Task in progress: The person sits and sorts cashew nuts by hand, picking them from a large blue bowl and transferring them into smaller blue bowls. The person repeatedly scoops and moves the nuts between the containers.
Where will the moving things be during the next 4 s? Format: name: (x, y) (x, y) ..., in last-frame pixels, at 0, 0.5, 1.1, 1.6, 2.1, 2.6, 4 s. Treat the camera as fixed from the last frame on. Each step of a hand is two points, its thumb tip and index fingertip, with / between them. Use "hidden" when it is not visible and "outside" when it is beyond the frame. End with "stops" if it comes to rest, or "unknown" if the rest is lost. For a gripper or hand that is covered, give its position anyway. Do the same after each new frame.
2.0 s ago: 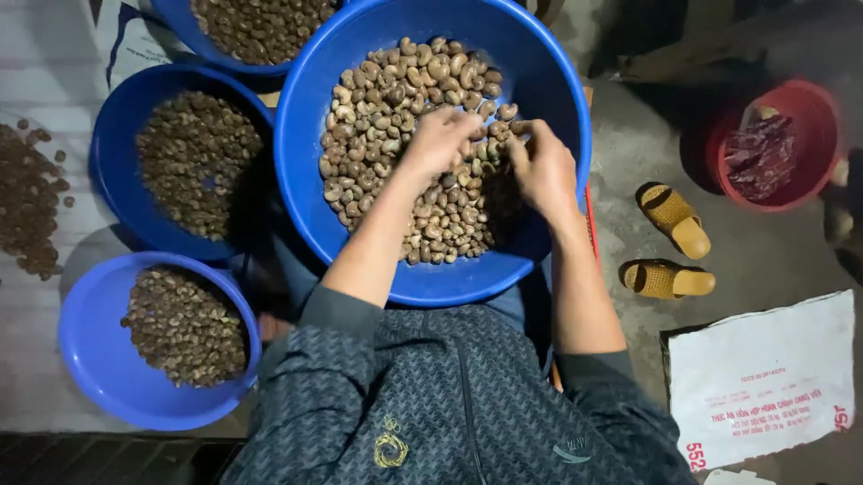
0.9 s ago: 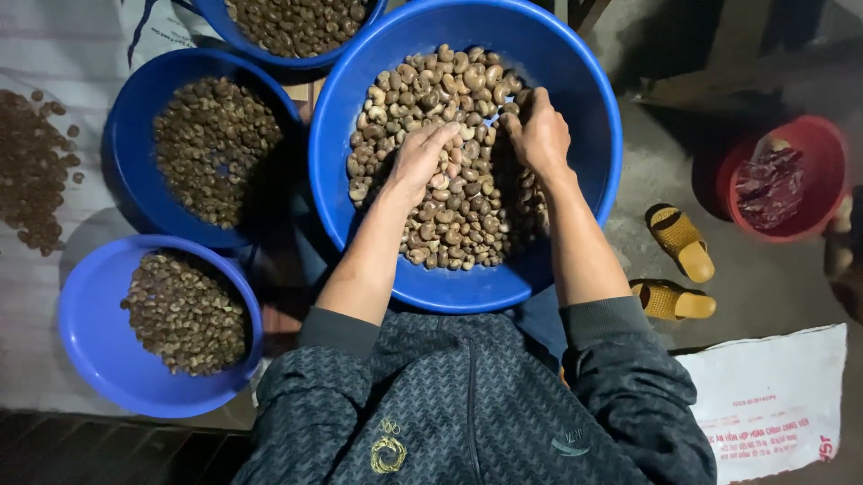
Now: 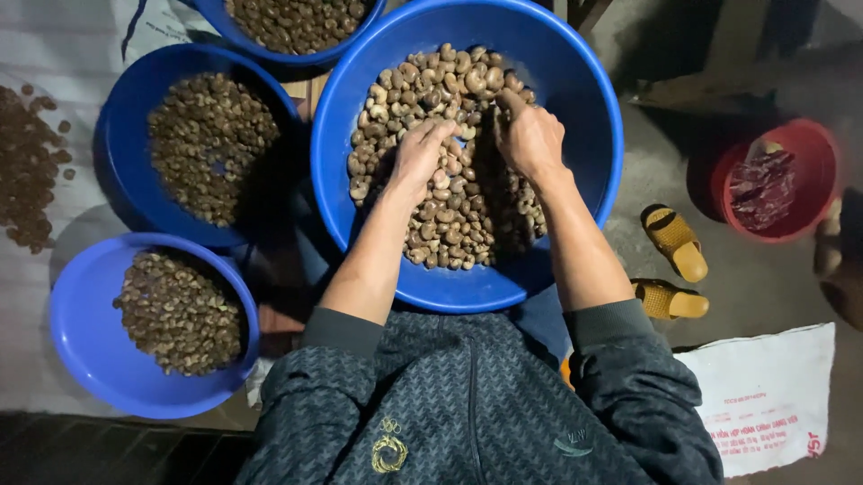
handful of cashew nuts: (446, 154) (440, 150) (437, 148) (441, 153) hidden hidden (450, 203)
left hand: (452, 122)/(457, 132) (440, 117)/(447, 127) (440, 117)/(445, 135) (449, 126)/(452, 120) (465, 78)/(455, 59) (464, 98)/(453, 87) (465, 194)/(468, 185)
right hand: (497, 118)/(497, 99) (486, 126)/(479, 109) (501, 108)/(500, 87) (491, 96)/(497, 81) (520, 125)/(517, 121) (500, 113)/(510, 98) (456, 166)/(448, 176)

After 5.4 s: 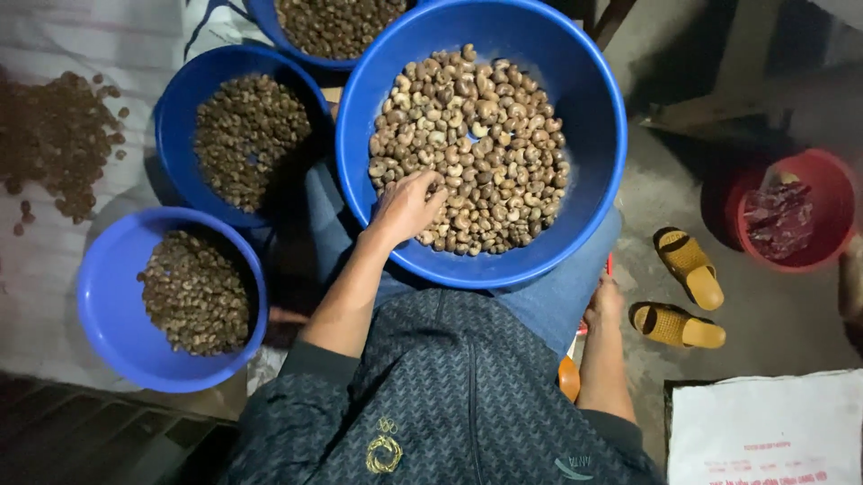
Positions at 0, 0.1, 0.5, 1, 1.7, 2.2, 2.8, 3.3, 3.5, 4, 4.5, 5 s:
left hand: (440, 190)/(442, 183) (443, 188)/(441, 182) (439, 180)/(438, 177) (404, 154)/(412, 144) (418, 158)/(422, 151) (419, 163)/(424, 156) (426, 183)/(433, 156) (412, 164)/(418, 135) (415, 167)/(422, 149) (423, 167)/(425, 155) (424, 128)/(428, 108) (432, 143)/(438, 125)
right hand: (602, 268)/(601, 276) (612, 262)/(612, 277) (654, 211)/(669, 199) (438, 191)/(439, 149) (441, 163)/(443, 149) (447, 165)/(452, 156) (521, 127)/(514, 142) (448, 167)/(449, 168) (452, 166)/(457, 165) (456, 157)/(457, 148) (454, 162)/(464, 156) (454, 144)/(458, 141)

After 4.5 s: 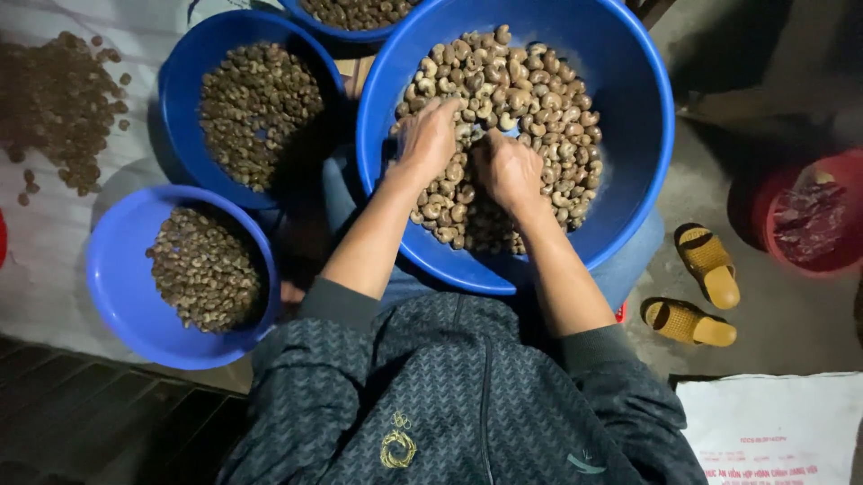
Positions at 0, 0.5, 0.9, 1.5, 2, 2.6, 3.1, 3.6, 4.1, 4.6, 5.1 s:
left hand: (453, 120)/(458, 99) (461, 136)/(468, 118) (471, 126)/(473, 130) (476, 131)/(477, 127) (466, 122)/(473, 125) (450, 121)/(461, 111) (458, 112)/(464, 98) (481, 129)/(478, 114) (484, 139)/(481, 130) (482, 141)/(481, 131) (475, 139)/(484, 128)
right hand: (482, 157)/(492, 150) (483, 139)/(488, 135) (475, 149)/(487, 143) (580, 116)/(550, 119) (513, 141)/(507, 137) (501, 139)/(498, 140) (539, 108)/(533, 128) (493, 136)/(502, 117) (502, 158)/(519, 146) (520, 146)/(525, 138) (495, 119)/(498, 108)

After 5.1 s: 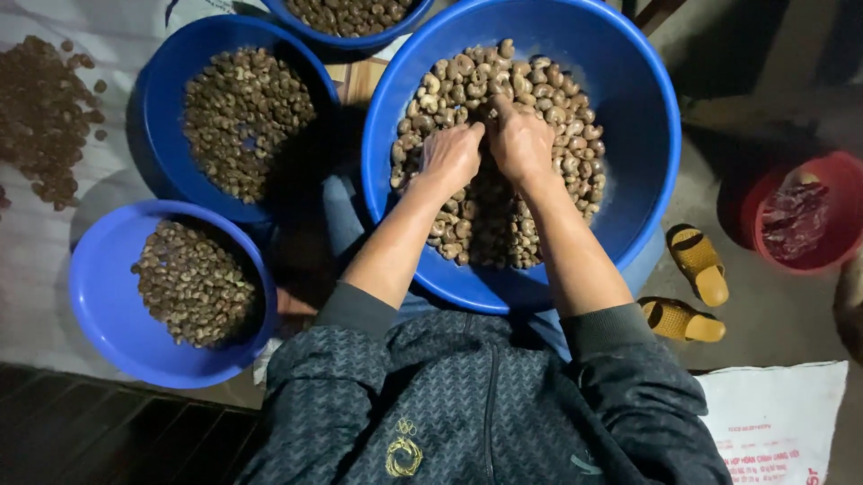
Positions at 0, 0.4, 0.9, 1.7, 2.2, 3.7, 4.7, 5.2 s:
handful of cashew nuts: hidden hidden (586, 165) (545, 151) hidden (566, 161) hidden hidden
left hand: (471, 143)/(479, 132) (474, 132)/(476, 129) (495, 111)/(497, 104) (449, 80)/(466, 93) (444, 98)/(456, 83) (466, 102)/(469, 102) (455, 119)/(453, 108) (466, 109)/(475, 79)
right hand: (490, 124)/(493, 112) (490, 144)/(502, 131) (616, 141)/(587, 130) (535, 113)/(526, 114) (514, 91)/(501, 59) (579, 128)/(561, 131) (508, 119)/(504, 86) (527, 147)/(523, 120)

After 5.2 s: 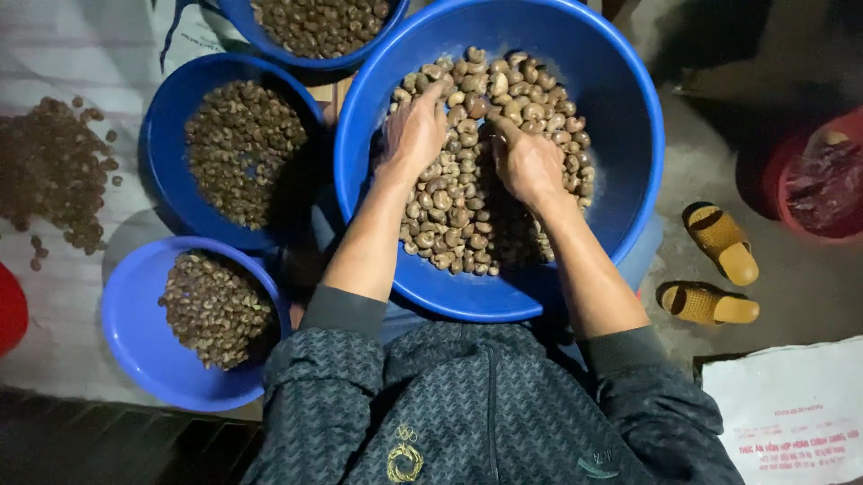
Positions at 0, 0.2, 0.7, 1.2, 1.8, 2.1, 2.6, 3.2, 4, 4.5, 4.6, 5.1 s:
left hand: (440, 110)/(445, 78) (439, 110)/(441, 88) (434, 105)/(445, 90) (425, 126)/(428, 116) (433, 96)/(427, 93) (454, 80)/(435, 80) (454, 82)/(453, 84) (425, 113)/(444, 113) (465, 76)/(471, 72) (482, 68)/(467, 66) (483, 68)/(471, 72) (479, 70)/(478, 81)
right hand: (502, 141)/(495, 114) (505, 146)/(500, 121) (479, 121)/(471, 91) (455, 80)/(462, 59) (490, 138)/(492, 132) (524, 144)/(524, 159) (547, 133)/(537, 134) (540, 80)/(535, 62) (547, 89)/(554, 82) (536, 89)/(548, 76) (538, 95)/(547, 70) (535, 84)/(551, 86)

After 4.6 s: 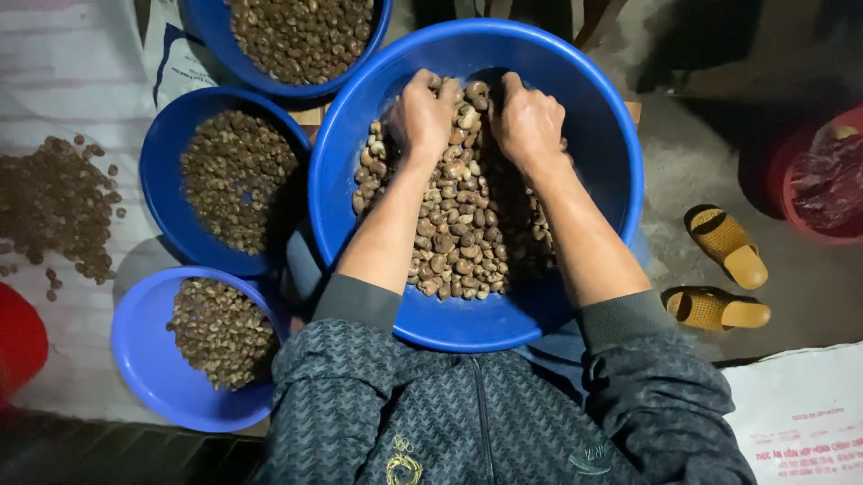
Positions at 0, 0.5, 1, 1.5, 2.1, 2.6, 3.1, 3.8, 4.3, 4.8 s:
handful of cashew nuts: hidden hidden (560, 161) (532, 173) (509, 186) (456, 200) (454, 220) (655, 250) (617, 279) hidden
left hand: (454, 83)/(443, 87) (449, 85)/(449, 95) (452, 83)/(445, 96) (464, 83)/(453, 86) (479, 89)/(466, 91) (475, 197)/(461, 197) (455, 214)/(451, 199) (433, 221)/(439, 217) (435, 227)/(442, 221) (418, 188)/(414, 167)
right hand: (506, 106)/(514, 82) (502, 95)/(518, 97) (587, 129)/(558, 113) (551, 135)/(526, 142) (524, 147)/(499, 155) (474, 161)/(461, 181) (471, 178)/(451, 181) (684, 227)/(665, 225) (639, 258)/(625, 262) (651, 192)/(659, 172)

